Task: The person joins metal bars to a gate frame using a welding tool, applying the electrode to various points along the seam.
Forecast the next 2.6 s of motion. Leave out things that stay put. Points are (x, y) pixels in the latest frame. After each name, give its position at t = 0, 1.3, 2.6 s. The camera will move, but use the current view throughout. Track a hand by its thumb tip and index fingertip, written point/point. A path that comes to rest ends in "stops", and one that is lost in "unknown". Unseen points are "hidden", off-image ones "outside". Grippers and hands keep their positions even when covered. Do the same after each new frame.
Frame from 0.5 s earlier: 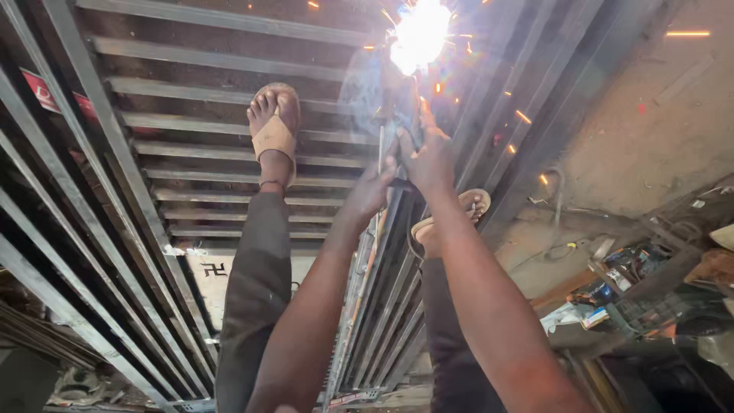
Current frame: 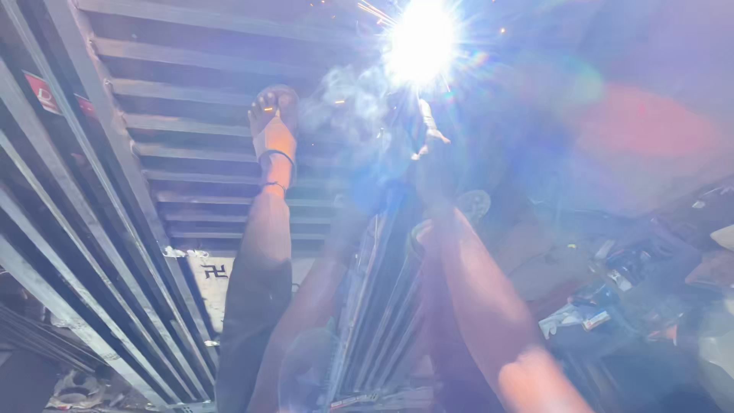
left hand: (282, 124)/(280, 112) (283, 115)/(280, 96) (373, 160)/(376, 153)

